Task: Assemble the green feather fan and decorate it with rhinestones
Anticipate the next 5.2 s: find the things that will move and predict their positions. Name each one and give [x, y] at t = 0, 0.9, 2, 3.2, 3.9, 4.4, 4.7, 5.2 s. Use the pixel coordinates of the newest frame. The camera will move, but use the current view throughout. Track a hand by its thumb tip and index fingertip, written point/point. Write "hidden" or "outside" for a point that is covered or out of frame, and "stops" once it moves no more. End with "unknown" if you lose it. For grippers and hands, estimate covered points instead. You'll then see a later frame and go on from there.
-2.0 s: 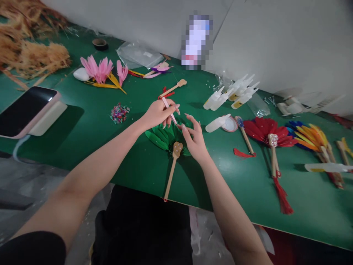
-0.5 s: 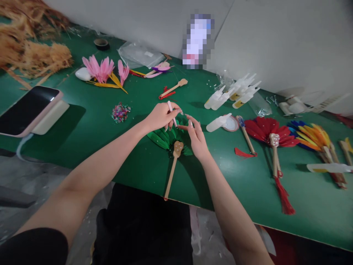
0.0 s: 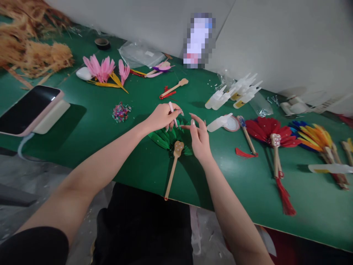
pink tweezers: [174, 115] [174, 114] [174, 115] [172, 113] [172, 113] [172, 112] [170, 109] [169, 107]
left hand: [181, 112]/[183, 116] [181, 112]/[182, 116] [181, 113]/[183, 116] [180, 110]/[181, 114] [180, 109]/[180, 113] [179, 109]/[180, 113] [176, 106]/[178, 109] [176, 101]/[178, 108]

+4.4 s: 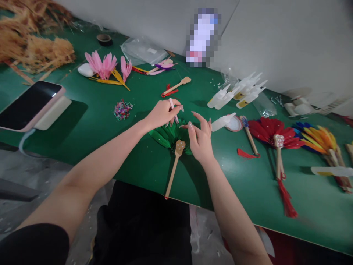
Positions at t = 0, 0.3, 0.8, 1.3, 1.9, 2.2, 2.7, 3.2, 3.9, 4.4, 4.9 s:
pink tweezers: [174, 110] [172, 108] [171, 105] [176, 112] [176, 113] [176, 113] [174, 111] [173, 108] [177, 108] [182, 111] hidden
left hand: [181, 107]/[182, 112] [179, 104]/[180, 107] [178, 99]/[181, 106] [183, 109]/[186, 112] [183, 110]/[186, 113] [183, 110]/[185, 114] [181, 107]/[184, 110] [180, 104]/[183, 108] [184, 100]/[190, 103] [194, 101]/[197, 106] unknown
right hand: [190, 126]/[181, 129] [190, 126]/[181, 129] [191, 125]/[181, 130] [194, 123]/[183, 123] [194, 123]/[182, 127] [194, 123]/[182, 130] [194, 124]/[183, 122] [190, 127]/[181, 132] [188, 128]/[189, 124] [192, 128]/[187, 132] unknown

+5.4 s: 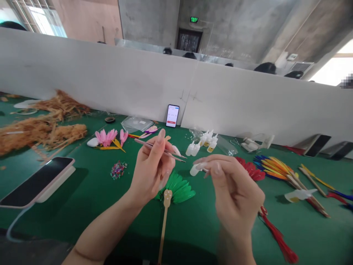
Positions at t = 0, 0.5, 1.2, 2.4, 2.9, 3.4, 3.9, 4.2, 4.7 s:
pink tweezers: [160, 149] [162, 151] [163, 158] [169, 162] [170, 159] [173, 159] [172, 160] [172, 161] [172, 164]
left hand: [165, 135]/[174, 156] [168, 136]/[174, 158] [168, 146]/[180, 161] [176, 152]/[183, 165] [173, 145]/[182, 161] [173, 143]/[184, 164] [177, 144]/[182, 164] [178, 148]/[185, 168] [177, 155]/[187, 169]
right hand: [206, 168]/[198, 169] [191, 167]/[184, 165] [211, 166]/[202, 175] [199, 177]/[195, 179] [204, 170]/[199, 170] [202, 177]/[195, 171] [202, 178]/[194, 173] [203, 180]/[195, 174] [207, 180]/[198, 172]

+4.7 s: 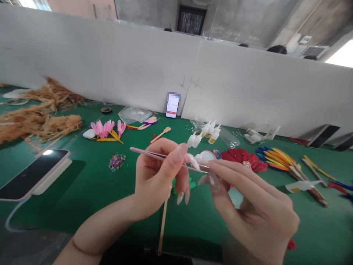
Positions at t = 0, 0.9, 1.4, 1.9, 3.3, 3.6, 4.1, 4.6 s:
left hand: [177, 149]/[189, 165] [174, 147]/[190, 150] [180, 143]/[188, 152] [180, 143]/[187, 152] [178, 146]/[190, 158] [175, 142]/[187, 155] [176, 141]/[187, 155] [184, 147]/[188, 157]
right hand: [212, 176]/[202, 169] [211, 179]/[200, 180] [214, 178]/[202, 174] [214, 176]/[203, 174] [215, 176]/[206, 170] [214, 179]/[203, 168] [214, 174]/[202, 168] [213, 168]/[203, 158]

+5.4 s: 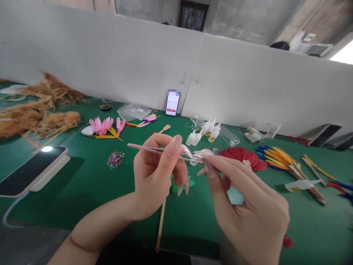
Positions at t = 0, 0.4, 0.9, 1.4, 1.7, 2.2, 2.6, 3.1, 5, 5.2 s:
pink tweezers: [165, 153] [166, 151] [168, 152] [169, 153] [170, 153] [171, 152] [167, 154] [166, 154] [104, 108] [114, 109]
left hand: [168, 140]/[180, 155] [169, 135]/[182, 153] [175, 135]/[184, 155] [177, 138]/[185, 159] [178, 137]/[187, 158] [177, 137]/[185, 157] [176, 141]/[183, 160] [178, 141]/[183, 159] [124, 101]/[126, 92] [128, 104]/[135, 104]
right hand: [213, 171]/[202, 160] [213, 169]/[202, 161] [211, 170]/[200, 165] [210, 170]/[200, 167] [211, 170]/[201, 166] [212, 170]/[201, 163] [211, 170]/[201, 163] [209, 168]/[200, 161] [265, 142]/[264, 147] [242, 138]/[234, 143]

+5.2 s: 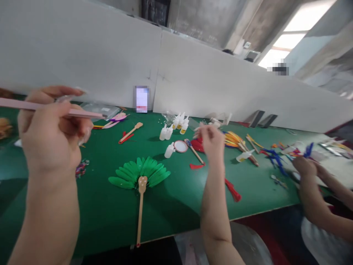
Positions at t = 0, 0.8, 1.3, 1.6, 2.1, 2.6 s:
pink tweezers: [52, 110] [189, 130] [185, 136] [185, 137] [187, 126] [157, 134]
left hand: [74, 104]/[82, 103] [195, 134]/[193, 134] [189, 140]/[187, 141] [191, 141]/[187, 142] [193, 130]/[193, 130] [170, 130]/[172, 126]
right hand: [200, 128]/[195, 133] [189, 145]/[191, 142] [190, 144]/[190, 142] [191, 144]/[191, 142] [191, 141]/[190, 140] [173, 152]/[170, 150]

